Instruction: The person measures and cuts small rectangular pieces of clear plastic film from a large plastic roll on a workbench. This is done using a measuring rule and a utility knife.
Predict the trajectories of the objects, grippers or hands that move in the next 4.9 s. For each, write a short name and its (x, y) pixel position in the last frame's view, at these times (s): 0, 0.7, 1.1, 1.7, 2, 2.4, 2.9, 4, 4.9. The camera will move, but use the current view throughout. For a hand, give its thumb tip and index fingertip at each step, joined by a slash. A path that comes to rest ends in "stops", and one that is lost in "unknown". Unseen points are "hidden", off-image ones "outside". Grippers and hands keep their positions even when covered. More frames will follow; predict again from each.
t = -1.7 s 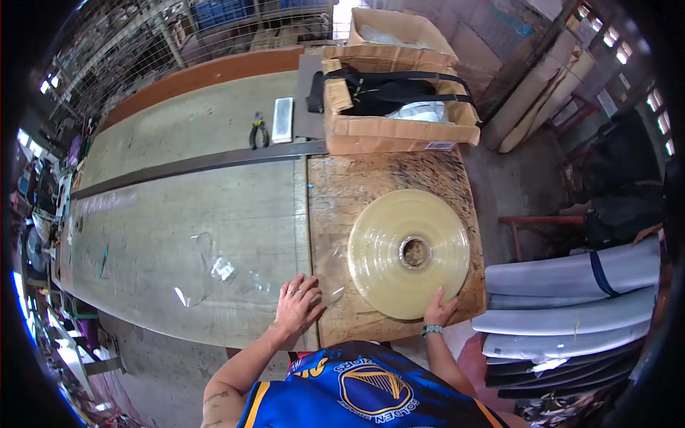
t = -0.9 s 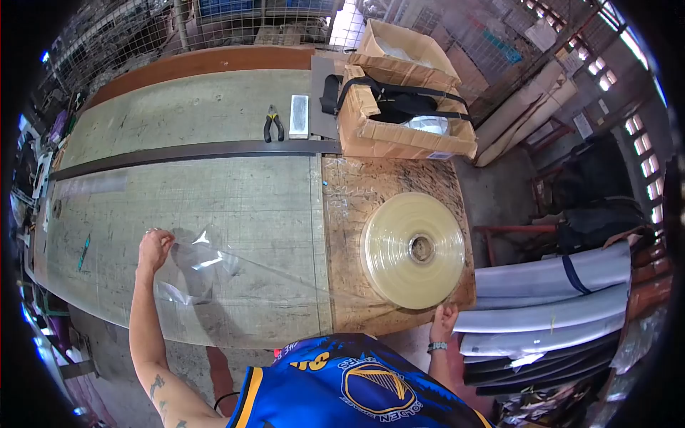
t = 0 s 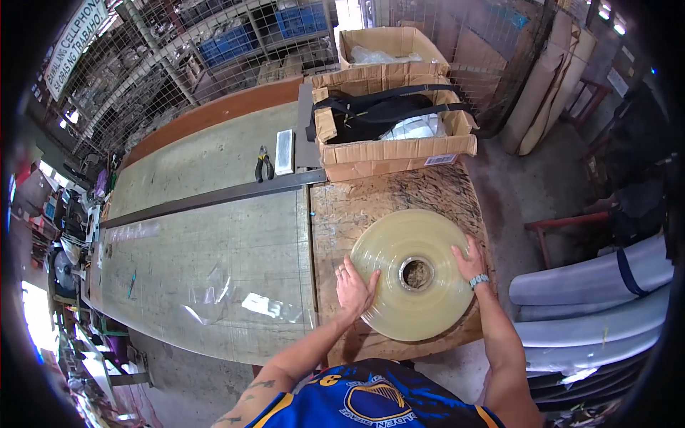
large roll of clear plastic film: (414, 274) (413, 285) (415, 285) (412, 287) (411, 289) (413, 289) (413, 286) (409, 277) (419, 271)
black strap harness with small device: (362, 107) (362, 107) (349, 109) (350, 114) (350, 115) (348, 114) (348, 112) (359, 107) (359, 107)
left hand: (379, 274)/(345, 258) (391, 147)/(390, 146) (325, 109)/(317, 101) (325, 109)/(322, 102) (323, 108)/(322, 102) (322, 107)/(320, 102) (323, 107)/(320, 101) (368, 290)/(337, 278) (333, 315)/(329, 310)
right hand: (454, 248)/(468, 235) (431, 322)/(447, 318) (432, 326)/(455, 318) (432, 321)/(453, 314) (432, 325)/(453, 318) (432, 326)/(453, 320) (432, 323)/(450, 316) (438, 234)/(446, 224) (464, 271)/(470, 268)

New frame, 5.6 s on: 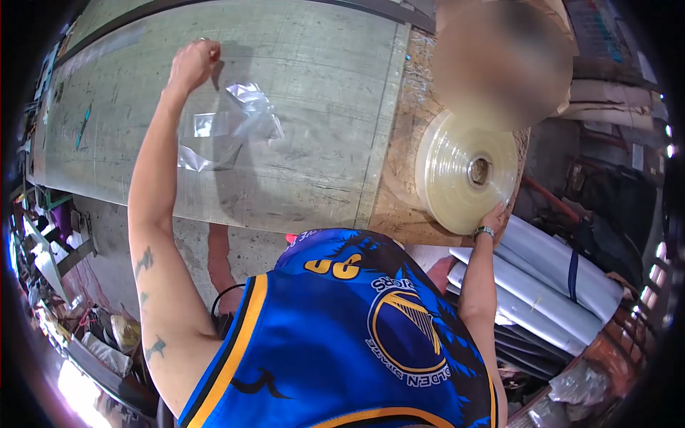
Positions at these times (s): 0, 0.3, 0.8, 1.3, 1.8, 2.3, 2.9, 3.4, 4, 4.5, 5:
large roll of clear plastic film: (474, 171) (473, 173) (467, 167) (460, 163) (468, 169) (470, 170) (468, 165) (472, 170) (470, 168) (465, 168) (476, 171)
loose strip of clear plastic film: (238, 118) (251, 110) (283, 92) (282, 96) (282, 96) (282, 96) (270, 103) (264, 93) (328, 116) stops
left hand: (210, 60)/(213, 59) (205, 69)/(189, 57) (275, 94)/(271, 68) (442, 152)/(426, 119) (454, 151)/(443, 124) (495, 133)/(500, 105) (391, 188)/(402, 177) (318, 108)/(323, 105) (276, 70)/(282, 41) (456, 151)/(431, 126) (501, 139)/(502, 112)
right hand: (502, 201)/(500, 209) (501, 203)/(497, 210) (501, 202)/(499, 208) (514, 180)/(515, 180) (508, 144)/(508, 133) (504, 190)/(505, 190) (506, 193)/(502, 192) (484, 216)/(483, 217) (498, 212)/(502, 215) (509, 153)/(517, 147) (491, 211)/(497, 216)

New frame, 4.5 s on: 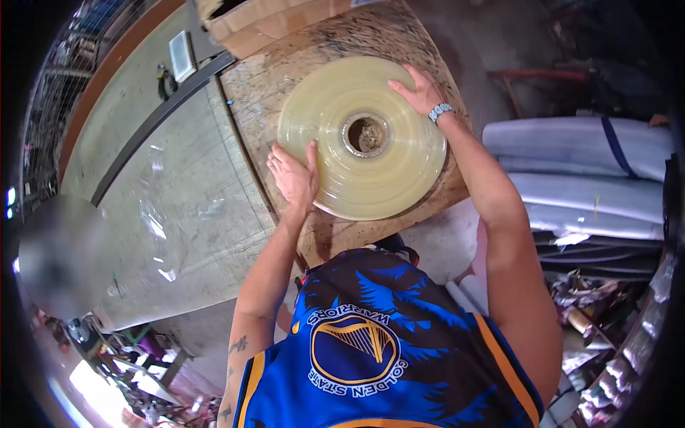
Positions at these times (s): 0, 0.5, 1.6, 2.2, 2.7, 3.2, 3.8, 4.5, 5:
large roll of clear plastic film: (364, 137) (371, 133) (377, 126) (379, 126) (376, 128) (372, 131) (373, 132) (379, 124) (370, 132)
loose strip of clear plastic film: (158, 225) (158, 225) (147, 245) (154, 222) (160, 219) (160, 219) (160, 219) (156, 223) (166, 201)
left hand: (314, 143)/(274, 143) (361, 81)/(348, 51) (191, 221)/(185, 205) (145, 221)/(140, 211) (231, 186)/(216, 160) (321, 128)/(287, 122) (382, 74)/(371, 46) (257, 215)/(245, 208) (160, 222)/(154, 223)
right hand: (392, 83)/(407, 64) (426, 160)/(445, 157) (411, 177)/(431, 174) (408, 215)/(430, 203) (446, 126)/(467, 111) (414, 92)/(433, 76) (404, 189)/(424, 184) (412, 178)/(430, 176) (401, 211)/(414, 203)

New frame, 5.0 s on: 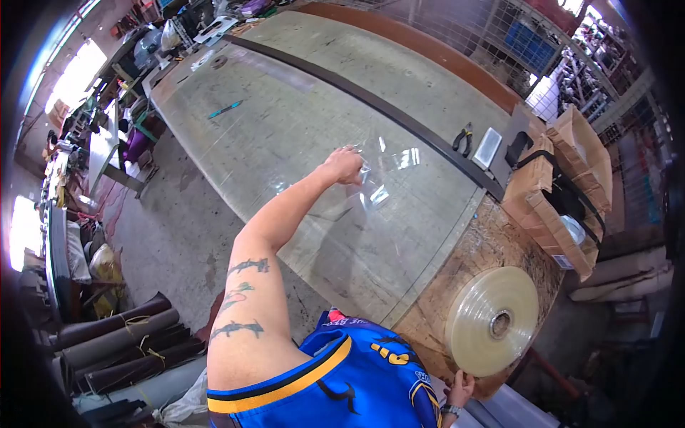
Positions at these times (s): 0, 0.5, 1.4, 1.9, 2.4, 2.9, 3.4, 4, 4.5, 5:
loose strip of clear plastic film: (369, 177) (362, 180) (362, 180) (362, 180) (367, 199) (368, 198) (374, 194) (374, 194) (374, 194) (388, 216)
left hand: (358, 181)/(352, 172) (458, 263)/(463, 241) (522, 292)/(531, 274) (506, 298)/(515, 266) (417, 259)/(425, 256) (368, 191)/(375, 189) (486, 305)/(476, 280) (517, 298)/(525, 271) (534, 299)/(537, 276) (432, 310)/(438, 304)
right hand: (462, 371)/(464, 373) (516, 358)/(524, 357) (495, 360)/(493, 369) (470, 361)/(467, 370) (470, 359)/(468, 368) (470, 384)/(473, 389) (531, 324)/(539, 326) (505, 356)/(505, 362) (473, 373)/(468, 378) (529, 325)/(534, 326)

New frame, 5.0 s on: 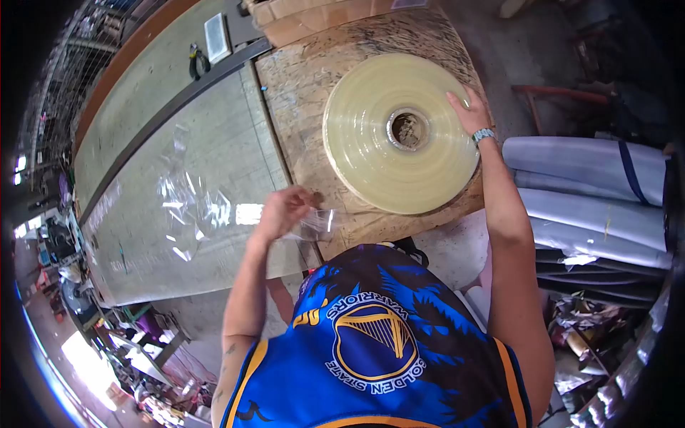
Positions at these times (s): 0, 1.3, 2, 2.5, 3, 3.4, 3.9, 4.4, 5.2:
loose strip of clear plastic film: (198, 203) (186, 184) (196, 205) (196, 204) (192, 204) (192, 204) (200, 206) (207, 197) (191, 185)
left hand: (310, 210)/(309, 198) (411, 83)/(399, 53) (332, 211)/(328, 205) (206, 205)/(204, 203) (349, 114)/(321, 112) (411, 75)/(397, 52) (310, 179)/(305, 162) (176, 198)/(174, 192) (368, 124)/(334, 98)
right hand: (448, 93)/(461, 85) (413, 211)/(427, 206) (449, 85)/(459, 84) (453, 91)/(464, 84) (463, 116)/(474, 112) (421, 201)/(437, 195) (430, 207)/(440, 198) (445, 205)/(455, 193) (435, 85)/(452, 76)

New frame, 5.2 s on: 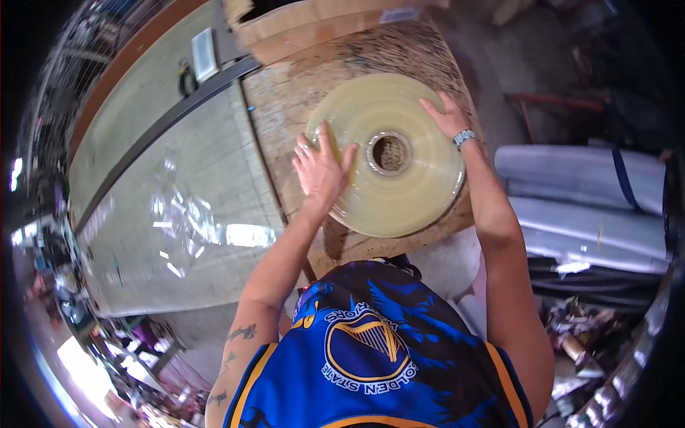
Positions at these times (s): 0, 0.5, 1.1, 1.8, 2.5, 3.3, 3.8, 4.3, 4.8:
large roll of clear plastic film: (386, 154) (389, 160) (391, 151) (399, 146) (395, 148) (390, 156) (394, 153) (401, 144) (408, 142)
left hand: (354, 147)/(320, 121) (407, 115)/(417, 78) (305, 212)/(301, 181) (240, 194)/(241, 184) (240, 203)/(213, 172) (378, 114)/(373, 71) (364, 118)/(336, 83) (220, 201)/(228, 193) (168, 198)/(157, 178)
right hand: (423, 104)/(441, 93) (437, 189)/(449, 190) (431, 195)/(444, 201) (430, 197)/(445, 200) (458, 191)/(475, 186) (450, 151)/(462, 148) (434, 194)/(449, 197) (432, 190)/(444, 192) (462, 188)/(479, 184)

